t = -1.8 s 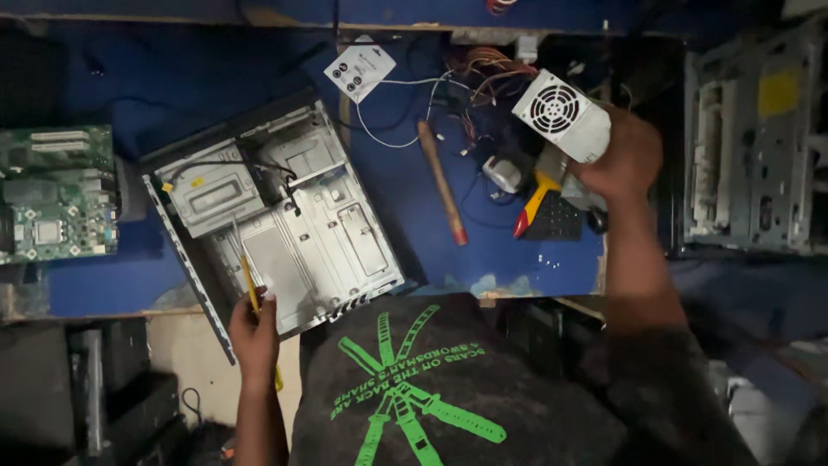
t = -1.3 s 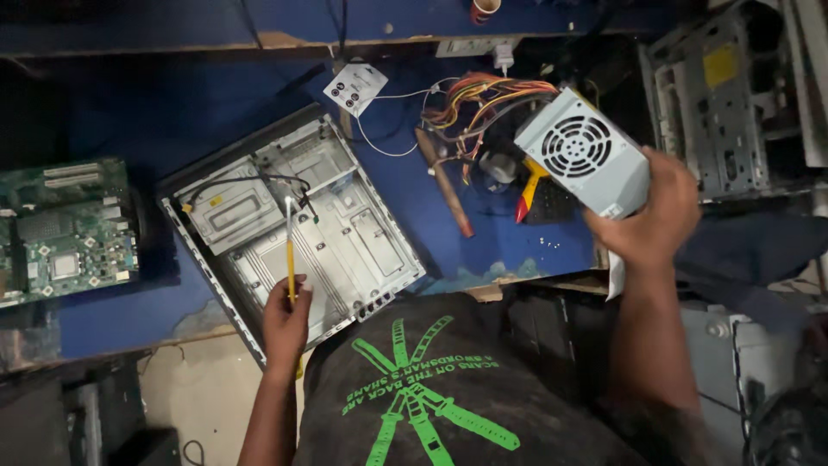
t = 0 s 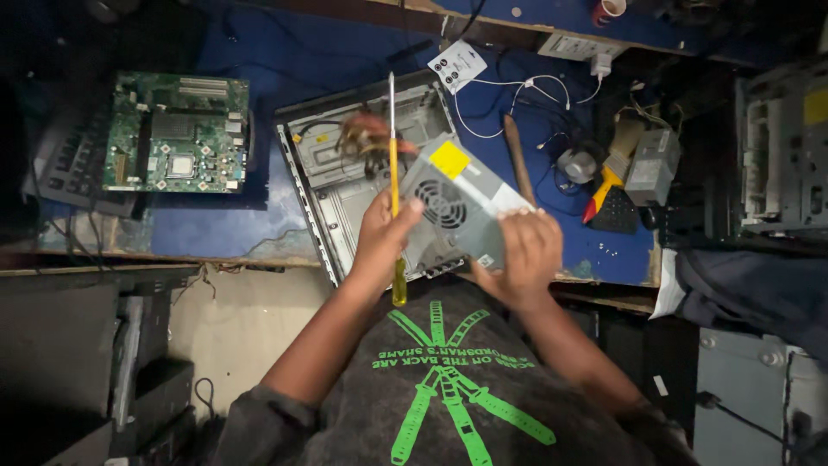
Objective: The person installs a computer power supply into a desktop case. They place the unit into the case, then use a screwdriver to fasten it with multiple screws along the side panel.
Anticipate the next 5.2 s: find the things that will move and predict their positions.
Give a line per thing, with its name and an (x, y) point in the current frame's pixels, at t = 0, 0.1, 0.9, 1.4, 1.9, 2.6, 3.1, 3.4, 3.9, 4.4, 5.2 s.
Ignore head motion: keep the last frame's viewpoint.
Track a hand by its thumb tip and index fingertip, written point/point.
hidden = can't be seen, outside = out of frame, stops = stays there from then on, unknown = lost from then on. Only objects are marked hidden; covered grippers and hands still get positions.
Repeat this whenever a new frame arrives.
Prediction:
grey power supply with yellow label and coloured cables: (463, 207) (466, 204) (442, 203) (444, 205) (447, 211) (447, 215) (447, 214) (449, 215) (444, 210) (425, 162) (425, 162)
long yellow screwdriver: (395, 192) (392, 189) (398, 171) (394, 176) (409, 166) (419, 172) (406, 174) (398, 196) (407, 190) (389, 200) (186, 273)
left hand: (418, 203)/(415, 186) (414, 194)/(416, 184) (429, 186)/(409, 178) (426, 187)/(420, 183) (430, 176)/(423, 173) (432, 184)/(418, 193) (422, 192)/(411, 187) (408, 217)/(404, 212) (434, 204)/(413, 176) (393, 227)/(384, 210) (219, 248)/(208, 240)
right hand: (474, 252)/(503, 215) (472, 254)/(491, 223) (440, 235)/(460, 192) (452, 233)/(470, 199) (508, 264)/(520, 255) (477, 257)/(479, 244) (478, 256)/(480, 247) (483, 262)/(480, 262) (451, 278)/(484, 249) (424, 278)/(489, 241) (420, 260)/(484, 221)

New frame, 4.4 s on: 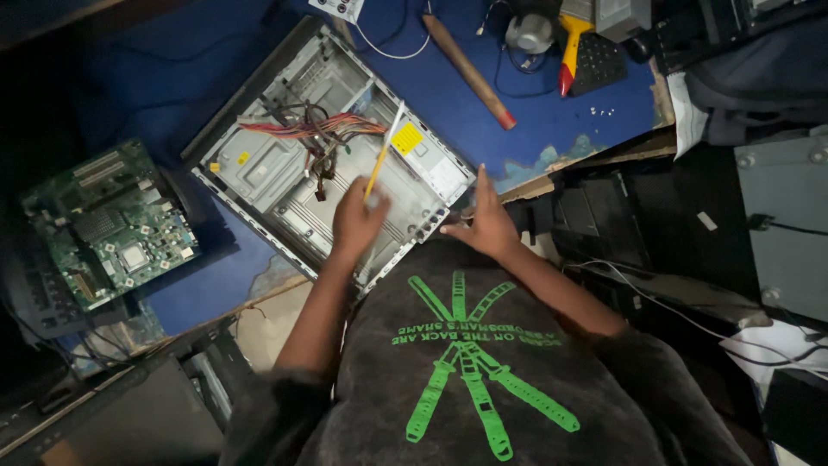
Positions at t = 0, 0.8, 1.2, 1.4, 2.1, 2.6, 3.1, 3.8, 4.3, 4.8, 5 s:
long yellow screwdriver: (374, 177) (235, 349) (283, 278) (368, 241) (498, 220) (455, 254) (476, 250) (535, 219) (512, 224) (488, 230) (500, 218)
left hand: (390, 201)/(374, 189) (248, 314)/(236, 312) (296, 281)/(339, 262) (374, 236)/(404, 235) (518, 217)/(526, 230) (469, 240)/(472, 241) (494, 238)/(494, 235) (552, 212)/(548, 196) (551, 210)/(548, 206) (430, 225)/(439, 218) (412, 227)/(415, 220)
right hand: (442, 232)/(486, 167) (431, 217)/(473, 150) (411, 196)/(437, 141) (451, 228)/(437, 221) (549, 202)/(546, 196) (589, 124)/(596, 121) (592, 120)/(592, 112) (552, 197)/(539, 187) (547, 202)/(521, 198) (545, 238)/(537, 237) (565, 227)/(559, 231)

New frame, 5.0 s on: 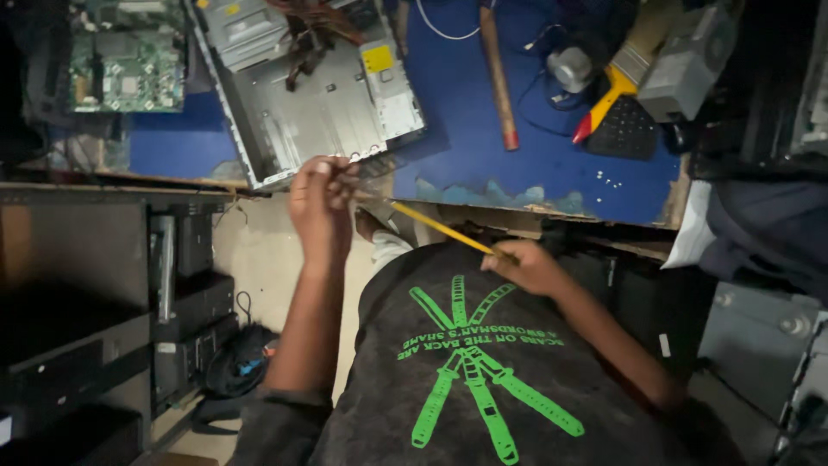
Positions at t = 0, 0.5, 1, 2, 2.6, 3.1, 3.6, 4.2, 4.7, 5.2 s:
grey power supply with yellow label and coloured cables: (389, 89) (389, 89) (389, 89) (383, 93) (374, 86) (372, 82) stops
long yellow screwdriver: (437, 225) (447, 216) (449, 221) (479, 209) (477, 210) (459, 205) (449, 208) (424, 207) (417, 206) (416, 204)
small silver screw: hidden (354, 161) (358, 170) (453, 115) (475, 115) (448, 117) (439, 123) (400, 131) (390, 132) (388, 130)
left hand: (319, 168)/(327, 164) (349, 171)/(358, 163) (353, 174)/(361, 163) (364, 40)/(349, 35) (345, 13)/(349, 23) (345, 3)/(354, 12) outside/(350, 14) outside/(365, 16) outside/(357, 10) outside/(355, 9)
right hand: (489, 264)/(486, 266) (505, 261)/(501, 267) (509, 263)/(504, 272) (502, 277)/(484, 295) (480, 281)/(457, 297) (468, 272)/(453, 290) (456, 276)/(442, 292) (438, 267)/(434, 288) (432, 260)/(432, 286) (432, 257)/(430, 281)

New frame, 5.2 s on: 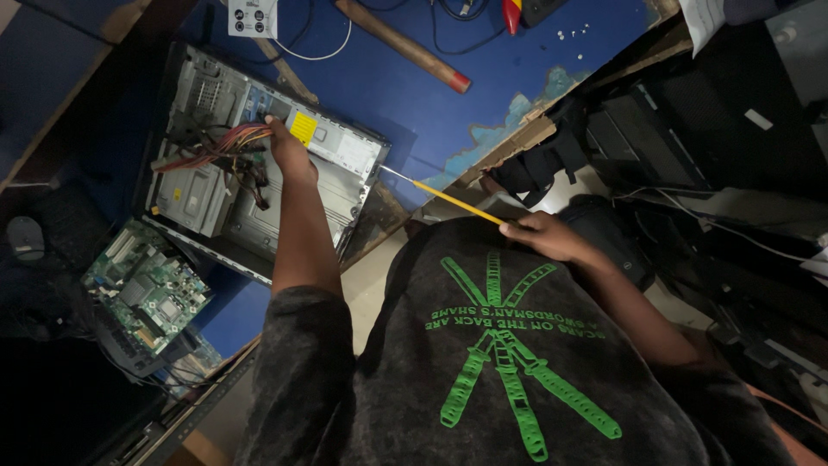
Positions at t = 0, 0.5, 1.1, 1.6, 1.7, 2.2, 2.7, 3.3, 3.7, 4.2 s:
right hand: (503, 230)/(518, 248) (503, 228)/(521, 246) (502, 227)/(516, 244) (499, 233)/(514, 235) (500, 231)/(514, 226) (507, 229)/(515, 224) (505, 224)/(517, 220) (512, 219)/(523, 216) (502, 232)/(517, 231) (511, 207)/(516, 237)

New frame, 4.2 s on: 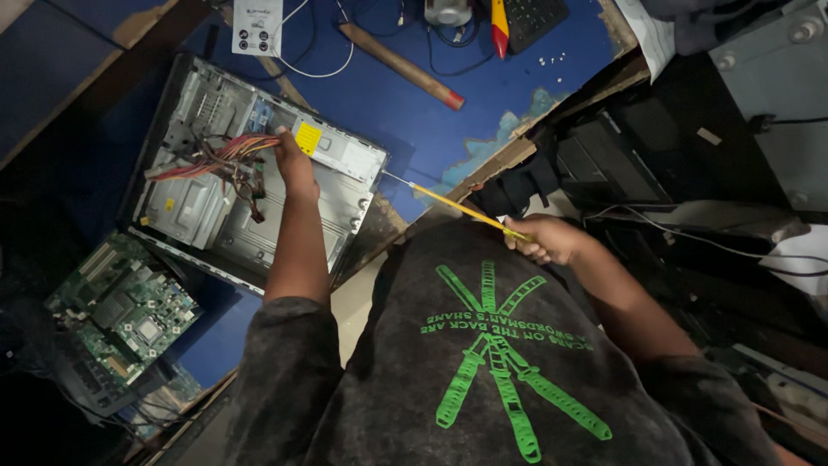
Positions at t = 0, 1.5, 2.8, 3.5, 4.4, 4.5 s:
right hand: (509, 219)/(515, 248) (508, 217)/(511, 247) (515, 223)/(525, 241) (503, 237)/(511, 247) (500, 233)/(513, 235) (501, 230)/(515, 235)

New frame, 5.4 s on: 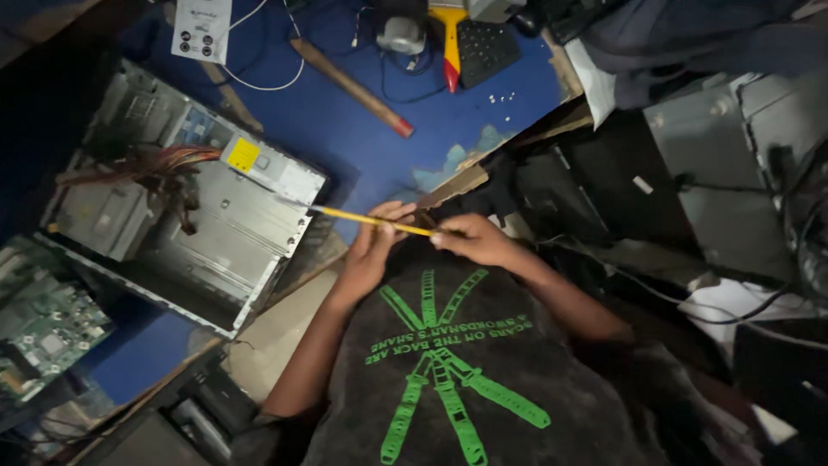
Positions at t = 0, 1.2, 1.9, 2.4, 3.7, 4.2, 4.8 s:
long yellow screwdriver: (371, 221) (375, 237) (408, 228) (337, 217) (396, 235) (402, 236) (413, 231)
small silver screw: hidden hidden hidden hidden (290, 218) (307, 212) (357, 203)
left hand: (383, 221)/(394, 210) (389, 248)/(389, 248) (422, 235)/(417, 226) (367, 234)/(370, 232) (283, 221)/(291, 212) (302, 218)/(309, 211) (353, 203)/(348, 194)
right hand: (436, 238)/(443, 248) (482, 105)/(485, 103) (433, 224)/(430, 225) (398, 279)/(394, 256) (461, 263)/(465, 270) (472, 259)/(474, 273) (460, 251)/(467, 269)

